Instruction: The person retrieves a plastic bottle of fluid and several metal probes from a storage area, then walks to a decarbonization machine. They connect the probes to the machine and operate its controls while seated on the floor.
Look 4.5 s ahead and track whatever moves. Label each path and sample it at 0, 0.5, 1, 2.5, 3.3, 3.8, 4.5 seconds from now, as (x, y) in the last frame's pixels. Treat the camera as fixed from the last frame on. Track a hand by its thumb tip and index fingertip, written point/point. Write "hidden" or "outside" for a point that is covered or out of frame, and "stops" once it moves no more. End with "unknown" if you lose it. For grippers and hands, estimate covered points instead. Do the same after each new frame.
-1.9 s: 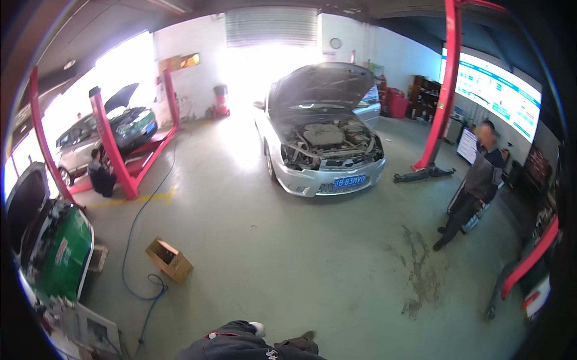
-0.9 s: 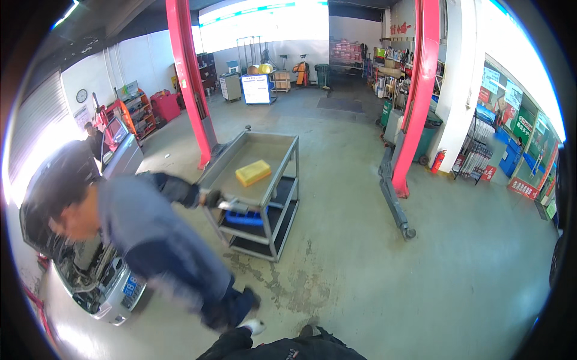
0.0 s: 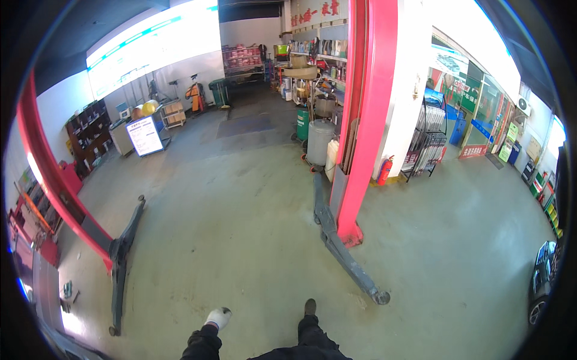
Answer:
left hand: (230, 313)/(228, 313) (241, 266)/(240, 269) (229, 190)/(228, 194) (241, 103)/(243, 106) (241, 90)/(244, 92) (242, 87)/(244, 88) (243, 81)/(245, 82)
right hand: outside (330, 228)/(334, 230) (301, 197)/(305, 202) (271, 122)/(273, 125) (264, 100)/(267, 103) (264, 101)/(265, 102) (261, 87)/(263, 89)

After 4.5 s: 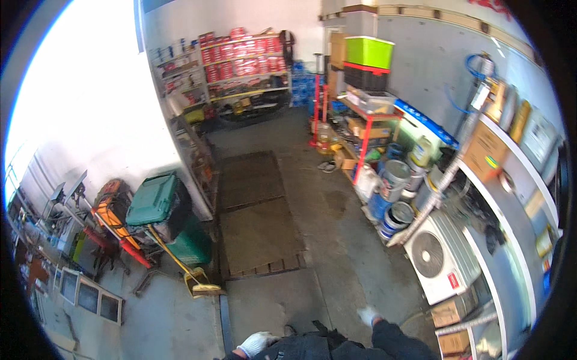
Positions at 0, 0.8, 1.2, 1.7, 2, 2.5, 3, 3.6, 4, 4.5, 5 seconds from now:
left hand: (271, 346)/(280, 338) (258, 185)/(260, 187) (244, 147)/(247, 149) (232, 133)/(231, 137) (221, 152)/(219, 155) (212, 129)/(211, 133) (199, 130)/(199, 133) (193, 124)/(194, 127) (174, 120)/(174, 123) (155, 128)/(156, 131) (142, 159)/(143, 160)
right hand: (356, 313)/(360, 312) (324, 185)/(326, 186) (295, 162)/(297, 163) (278, 146)/(280, 149) (274, 123)/(275, 123) (248, 114)/(249, 115) (238, 111)/(239, 112) (201, 104)/(201, 106) (192, 111)/(193, 112) (171, 117)/(172, 119) (172, 114)/(174, 114)

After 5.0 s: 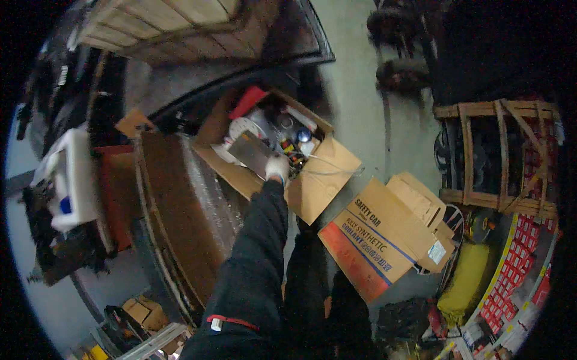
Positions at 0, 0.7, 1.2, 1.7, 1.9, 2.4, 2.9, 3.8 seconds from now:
silver plastic oil bottle with red label: (259, 123) (259, 124) (260, 159) outside outside outside outside outside
small black bottle cap: hidden hidden (228, 122) (298, 334) outside outside outside outside
left hand: (284, 159)/(283, 162) (277, 147)/(272, 144) (258, 187)/(253, 177) outside/(289, 355) outside outside outside outside
right hand: (411, 340)/(414, 341) (389, 331)/(390, 332) (395, 329)/(394, 327) (421, 336)/(423, 330) (400, 346)/(404, 337) outside outside outside

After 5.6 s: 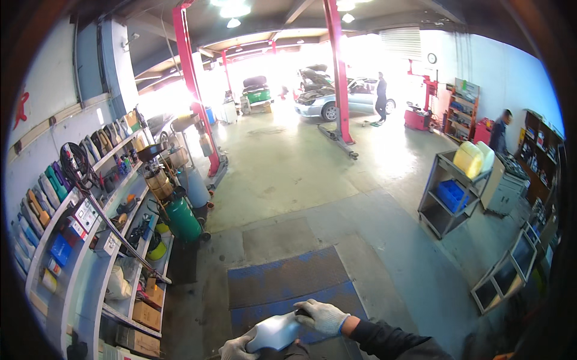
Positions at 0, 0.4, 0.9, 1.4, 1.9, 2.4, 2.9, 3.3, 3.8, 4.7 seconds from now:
silver plastic oil bottle with red label: (273, 334) (289, 215) (285, 162) (267, 138) (271, 125) (262, 116) (264, 109) (253, 121) (246, 122) (246, 115)
small black bottle cap: (301, 315) (316, 210) (305, 163) (278, 134) (283, 124) (270, 114) (278, 113) (274, 108) (272, 107) (269, 105)
left hand: (271, 357)/(263, 343) (280, 220)/(282, 214) (279, 161)/(281, 159) (264, 140)/(264, 139) (268, 124)/(269, 124) (261, 116)/(260, 116) (261, 109)/(262, 109) (253, 121)/(251, 123) (249, 122)/(248, 123) (249, 114)/(248, 116)
right hand: (305, 325)/(303, 312) (312, 208)/(314, 208) (303, 163)/(303, 163) (277, 134)/(276, 134) (281, 123)/(283, 125) (268, 113)/(269, 115) (278, 112)/(279, 112) (273, 108)/(273, 109) (278, 117)/(279, 119) (268, 105)/(268, 105)

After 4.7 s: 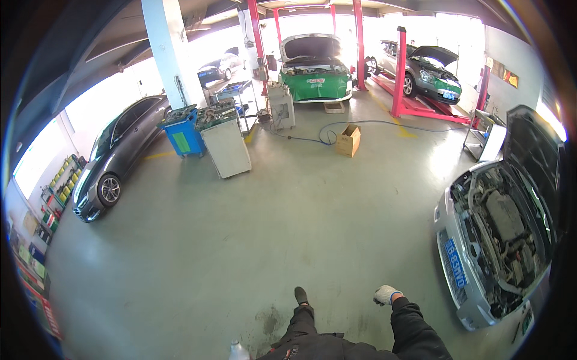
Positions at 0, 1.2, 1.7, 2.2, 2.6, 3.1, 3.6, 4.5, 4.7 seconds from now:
silver plastic oil bottle with red label: (238, 354) (279, 120) (313, 92) (316, 81) (312, 77) (306, 74) (294, 74) (281, 75) (278, 76)
small black bottle cap: (378, 300) (320, 121) hidden hidden hidden hidden hidden hidden (288, 73)
left hand: (253, 350)/(250, 350) (284, 124)/(282, 128) (309, 96)/(311, 95) (300, 85)/(300, 86) (284, 85)/(284, 87) (277, 94)/(280, 97) (280, 98)/(279, 100) (284, 73)/(284, 76) (282, 75)/(281, 76)
right hand: (375, 298)/(375, 302) (317, 118)/(317, 120) (312, 92)/(312, 96) (314, 82)/(315, 84) (313, 78)/(314, 79) (308, 73)/(309, 74) (300, 71)/(300, 72) (285, 73)/(286, 75) (286, 72)/(287, 74)

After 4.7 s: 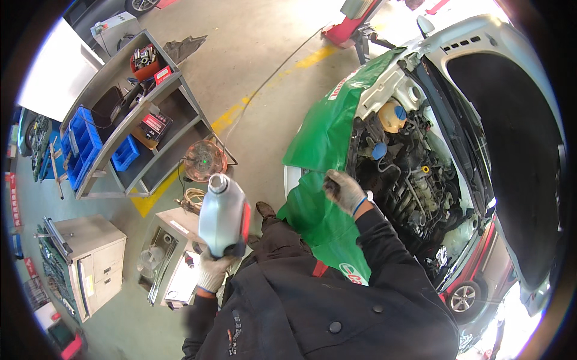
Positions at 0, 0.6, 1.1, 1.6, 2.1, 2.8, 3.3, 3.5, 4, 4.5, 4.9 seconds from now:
silver plastic oil bottle with red label: (225, 220) (239, 237) (240, 251) (260, 280) (275, 293) (268, 287) (273, 294) (271, 290) (264, 271) stops
bunch of metal probes on beige hoses: (192, 199) (192, 199) (192, 199) (192, 199) (203, 210) (193, 194) (209, 201) (212, 204) (202, 197) (203, 182) (216, 182)
left hand: (233, 256)/(229, 247) (248, 267)/(236, 266) (254, 277)/(244, 282) (270, 295)/(267, 297) (284, 307)/(281, 311) (276, 304)/(271, 306) (280, 312)/(279, 312) (280, 306)/(275, 307) (274, 289)/(270, 288) (274, 286)/(272, 286) (276, 281)/(274, 281)
right hand: (331, 170)/(327, 176) (355, 122)/(365, 116) (298, 121)/(298, 108) (219, 205)/(220, 204) (216, 225)/(220, 225) (203, 195)/(209, 193) (225, 212)/(219, 214) (227, 218)/(222, 221) (207, 206)/(203, 211) (201, 186)/(200, 189) (206, 184)/(209, 184)

